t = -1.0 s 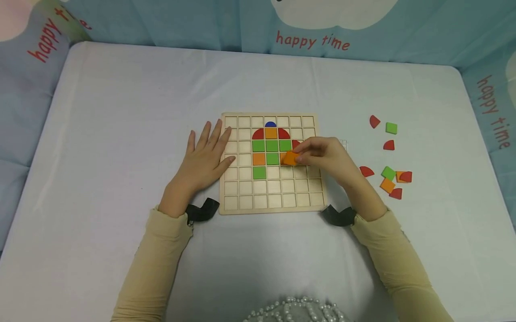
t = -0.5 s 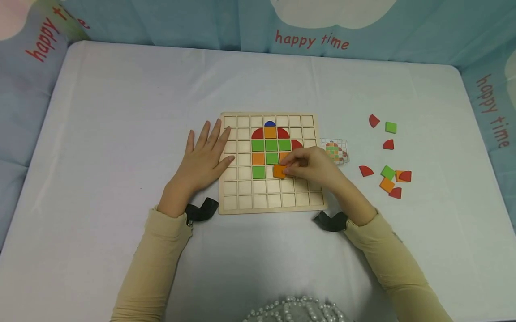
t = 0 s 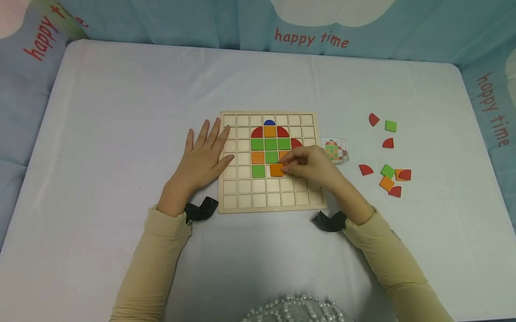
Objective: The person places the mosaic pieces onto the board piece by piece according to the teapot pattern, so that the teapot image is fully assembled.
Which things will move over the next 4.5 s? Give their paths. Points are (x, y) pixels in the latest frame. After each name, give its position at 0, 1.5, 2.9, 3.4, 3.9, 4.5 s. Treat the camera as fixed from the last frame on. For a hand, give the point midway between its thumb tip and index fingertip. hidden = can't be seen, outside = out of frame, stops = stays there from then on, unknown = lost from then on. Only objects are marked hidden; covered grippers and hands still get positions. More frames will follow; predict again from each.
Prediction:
right hand: (277, 167) (274, 170) (355, 124) (372, 123) (385, 122) (388, 123)

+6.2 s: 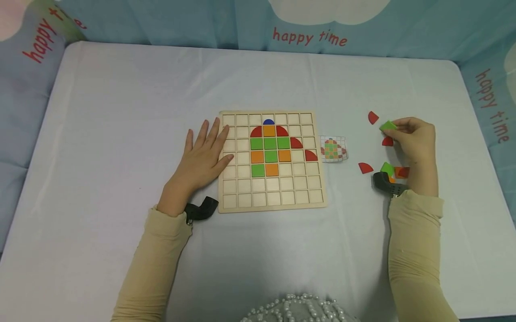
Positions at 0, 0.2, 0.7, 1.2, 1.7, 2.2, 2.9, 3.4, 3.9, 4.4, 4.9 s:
green square tile: (388, 127) (385, 124) (366, 121) (342, 129) (319, 138) (302, 154) (293, 168) (291, 169) (289, 170) stops
right hand: (386, 126) (382, 122) (364, 120) unknown

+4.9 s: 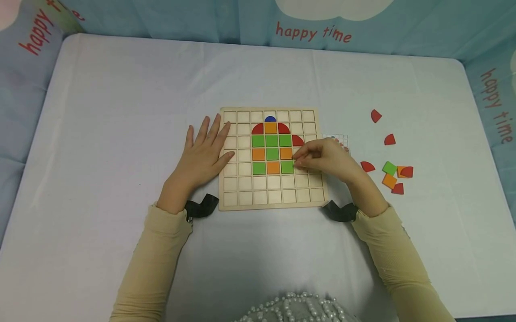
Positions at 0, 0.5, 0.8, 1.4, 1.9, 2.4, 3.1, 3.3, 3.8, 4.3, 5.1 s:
orange square tile: (400, 172) (400, 172) (400, 172) (400, 172) (400, 172) (400, 172) (400, 172) (404, 175) (404, 173) (404, 167) (400, 155)
right hand: (290, 163) (302, 157) (326, 155) (363, 151) (390, 147) (394, 150) (403, 168) (401, 175) (400, 173) (397, 168) (393, 155)

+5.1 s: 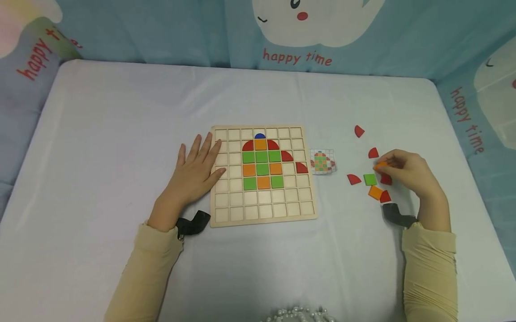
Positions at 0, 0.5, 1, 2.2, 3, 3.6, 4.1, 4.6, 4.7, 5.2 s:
orange square tile: (381, 165) (376, 157) (360, 159) (296, 182) (258, 196) (252, 197) stops
right hand: (376, 166) (377, 155) (360, 156) (296, 181) (255, 195) (248, 197) (247, 197) (248, 197) (249, 197) (254, 196)

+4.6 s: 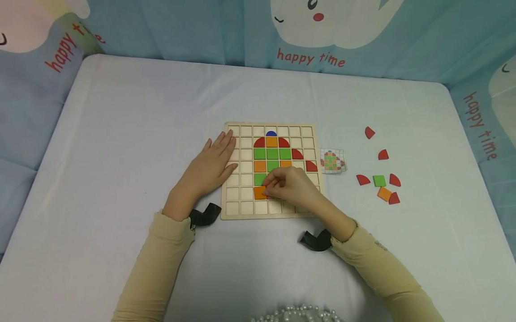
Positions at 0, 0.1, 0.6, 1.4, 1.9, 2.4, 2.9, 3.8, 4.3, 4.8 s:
right hand: (259, 192) (259, 192) (265, 191) (293, 185) (339, 178) (369, 183) (383, 188) (381, 178) (376, 180) (374, 180)

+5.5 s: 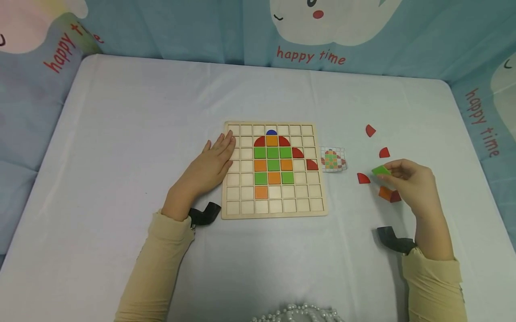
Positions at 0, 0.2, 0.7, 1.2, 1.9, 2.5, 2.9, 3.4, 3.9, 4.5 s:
green square tile: (381, 171) (376, 170) (360, 169) (338, 173) (290, 189) (276, 189) stops
right hand: (378, 173) (376, 171) (357, 172) (334, 175) (287, 190) (272, 190) (271, 190) (271, 190) (282, 187) (331, 189)

